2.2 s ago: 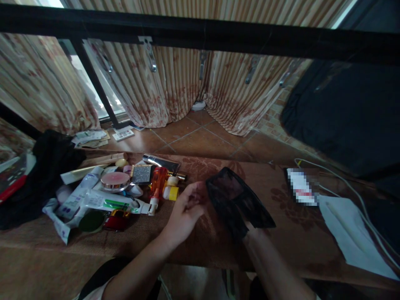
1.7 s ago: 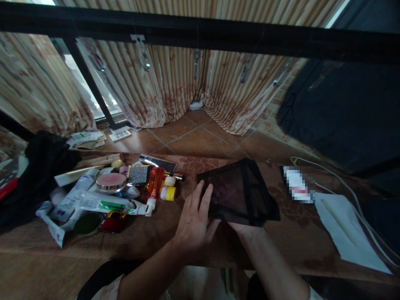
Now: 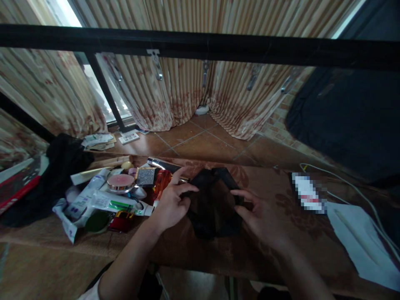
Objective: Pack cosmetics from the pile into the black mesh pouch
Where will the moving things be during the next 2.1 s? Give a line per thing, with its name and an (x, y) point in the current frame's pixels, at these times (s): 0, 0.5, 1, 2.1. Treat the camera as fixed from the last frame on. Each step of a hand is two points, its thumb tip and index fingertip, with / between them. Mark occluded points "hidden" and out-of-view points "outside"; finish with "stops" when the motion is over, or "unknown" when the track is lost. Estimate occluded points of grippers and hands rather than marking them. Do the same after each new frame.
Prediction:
left hand: (184, 200)/(200, 193) (189, 201)/(196, 186) (185, 200)/(196, 183) (203, 200)/(208, 188)
right hand: (237, 205)/(229, 193) (230, 193)/(226, 190) (241, 197)/(229, 178) (225, 194)/(221, 185)

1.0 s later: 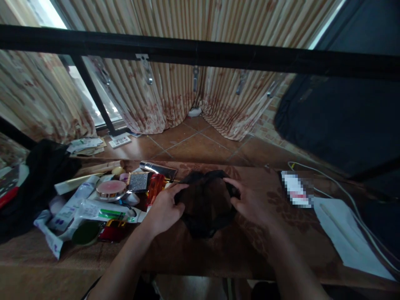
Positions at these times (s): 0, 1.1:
left hand: (179, 204)/(191, 186) (198, 203)/(202, 191)
right hand: (234, 198)/(222, 180) (219, 196)/(214, 187)

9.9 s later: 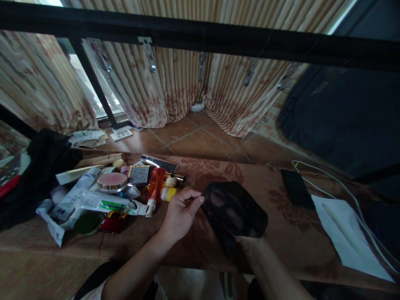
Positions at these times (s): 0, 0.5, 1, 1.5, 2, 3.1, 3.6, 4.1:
black mesh pouch: (233, 213) (211, 200) (227, 196) (231, 188) (206, 188) (215, 211) (217, 214) (213, 215)
left hand: (205, 198)/(206, 202) (185, 181)/(187, 183) (203, 204)/(203, 175) (204, 202)/(206, 182) (182, 187)/(186, 174) (195, 196)/(195, 193) (212, 215)/(209, 190) (174, 192)/(179, 182)

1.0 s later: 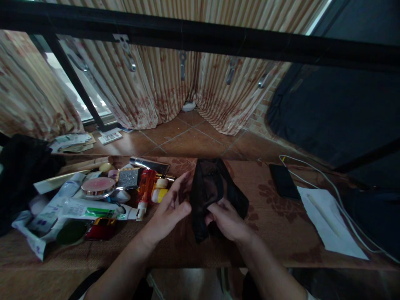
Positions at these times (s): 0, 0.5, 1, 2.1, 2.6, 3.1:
black mesh pouch: (216, 194) (220, 186) (195, 187) (206, 209) (207, 212) (203, 213)
left hand: (190, 204)/(191, 174) (194, 201)/(195, 181) (171, 188)/(175, 174) (185, 196)/(185, 193) (200, 213)/(198, 189) (164, 193)/(169, 183)
right hand: (200, 201)/(199, 211) (204, 192)/(196, 186) (206, 202)/(200, 199) (222, 194)/(219, 186) (216, 196)/(217, 189) (213, 196)/(213, 187)

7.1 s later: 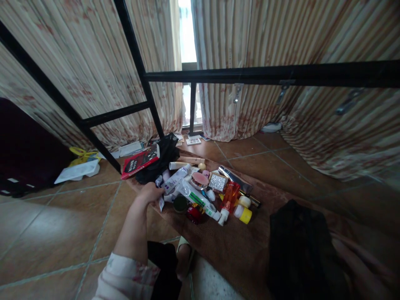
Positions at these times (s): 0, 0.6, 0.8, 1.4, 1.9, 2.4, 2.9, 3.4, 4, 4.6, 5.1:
black mesh pouch: hidden hidden (303, 259) (313, 263) (311, 261) (315, 266) (311, 255) (317, 257) (304, 249) (311, 249) (323, 258)
white tube with purple print: (161, 193) (163, 186) (215, 193) (301, 244) (306, 257) (304, 252) stops
left hand: (166, 190)/(160, 193) (168, 184)/(165, 188) (223, 190)/(217, 189) (296, 247)/(301, 216) (309, 242)/(303, 226) (315, 259)/(299, 215) (286, 235)/(292, 209) (295, 236)/(309, 228) (267, 216)/(277, 214) (283, 220)/(288, 215) (319, 252)/(322, 234)

